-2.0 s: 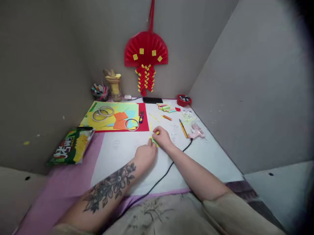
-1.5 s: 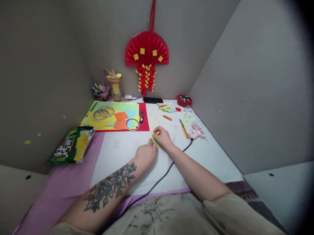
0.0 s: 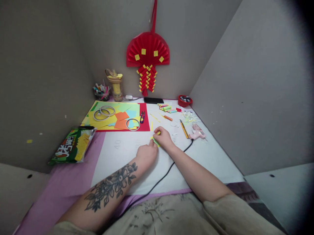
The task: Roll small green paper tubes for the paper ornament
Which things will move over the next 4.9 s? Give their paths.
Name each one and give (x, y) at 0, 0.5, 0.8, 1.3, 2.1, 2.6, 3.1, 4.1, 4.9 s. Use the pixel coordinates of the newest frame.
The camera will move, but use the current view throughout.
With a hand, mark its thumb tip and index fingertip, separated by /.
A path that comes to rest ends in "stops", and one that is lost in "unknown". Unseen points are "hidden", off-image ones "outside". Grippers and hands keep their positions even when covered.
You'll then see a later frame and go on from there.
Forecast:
light green paper sheet: (156, 142) (156, 142) (156, 142) (155, 141) (158, 139) (158, 139) (157, 139) (160, 137) (161, 130)
left hand: (153, 150)/(154, 144) (154, 149)/(154, 145) (152, 150)/(153, 145) (155, 150)/(154, 146) (152, 151)/(154, 145) (152, 151)/(155, 146) (151, 152)/(155, 146) (153, 148)/(154, 146) (154, 133)/(153, 130)
right hand: (156, 136)/(155, 133) (156, 136)/(155, 133) (156, 136)/(155, 133) (156, 136)/(155, 133) (161, 132)/(160, 130) (161, 132)/(161, 130) (161, 132)/(161, 130) (170, 133)/(162, 129) (180, 130)/(178, 129)

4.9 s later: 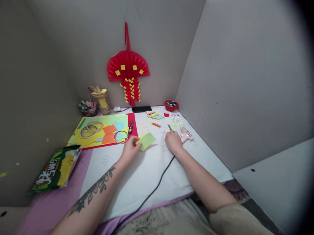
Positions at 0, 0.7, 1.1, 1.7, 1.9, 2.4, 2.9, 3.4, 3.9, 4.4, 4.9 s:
light green paper sheet: (146, 141) (139, 140) (137, 137) (145, 133) (135, 143) (137, 145) (143, 156) stops
thin white tape roll: (121, 136) (121, 136) (121, 136) (121, 136) (121, 136) (121, 136) (121, 138) (141, 137) (142, 141) (142, 141) (132, 142)
left hand: (141, 144)/(140, 142) (136, 143)/(135, 143) (135, 140)/(133, 140) (137, 140)/(137, 140) (134, 139)/(136, 138) (136, 145)/(138, 140) (119, 145)/(121, 144) (136, 144)/(135, 145) (138, 147)/(137, 148) (138, 147)/(138, 147) (135, 146)/(136, 148)
right hand: (168, 137)/(166, 136) (148, 135)/(151, 129) (141, 140)/(141, 140) (150, 134)/(151, 135) (144, 144)/(140, 146) (145, 140)/(145, 134) (145, 148)/(143, 143) (145, 139)/(142, 134) (145, 140)/(143, 140) (144, 140)/(143, 138) (146, 139)/(145, 141)

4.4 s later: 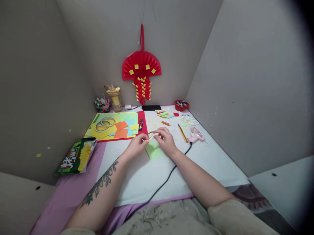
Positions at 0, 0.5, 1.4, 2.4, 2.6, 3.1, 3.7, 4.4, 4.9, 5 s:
thin white tape roll: (153, 136) (143, 137) (128, 136) stops
left hand: (149, 141)/(148, 142) (146, 141)/(146, 143) (148, 155)/(149, 154) (148, 155)/(149, 152) (148, 154)/(149, 152) (149, 157)/(150, 152) (148, 157)/(150, 152) (146, 147)/(145, 143) (146, 144)/(145, 142) (146, 144)/(146, 141)
right hand: (155, 135)/(154, 133) (156, 135)/(155, 136) (150, 141)/(155, 140) (151, 143)/(153, 141) (151, 143)/(153, 141) (153, 142)/(154, 143) (154, 142)/(154, 143) (152, 142)/(153, 140) stops

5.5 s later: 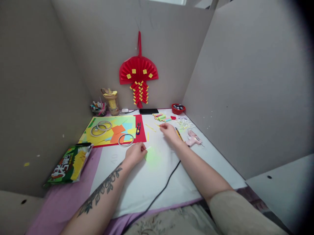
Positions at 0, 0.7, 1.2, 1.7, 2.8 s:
green paper tube: (161, 117) (161, 117) hidden hidden (148, 140)
left hand: (145, 150)/(144, 151) (146, 148)/(146, 147) (146, 148)/(147, 148) (147, 149)/(148, 149) (148, 143)/(146, 137)
right hand: (161, 128)/(160, 127) (162, 119)/(166, 112) unknown

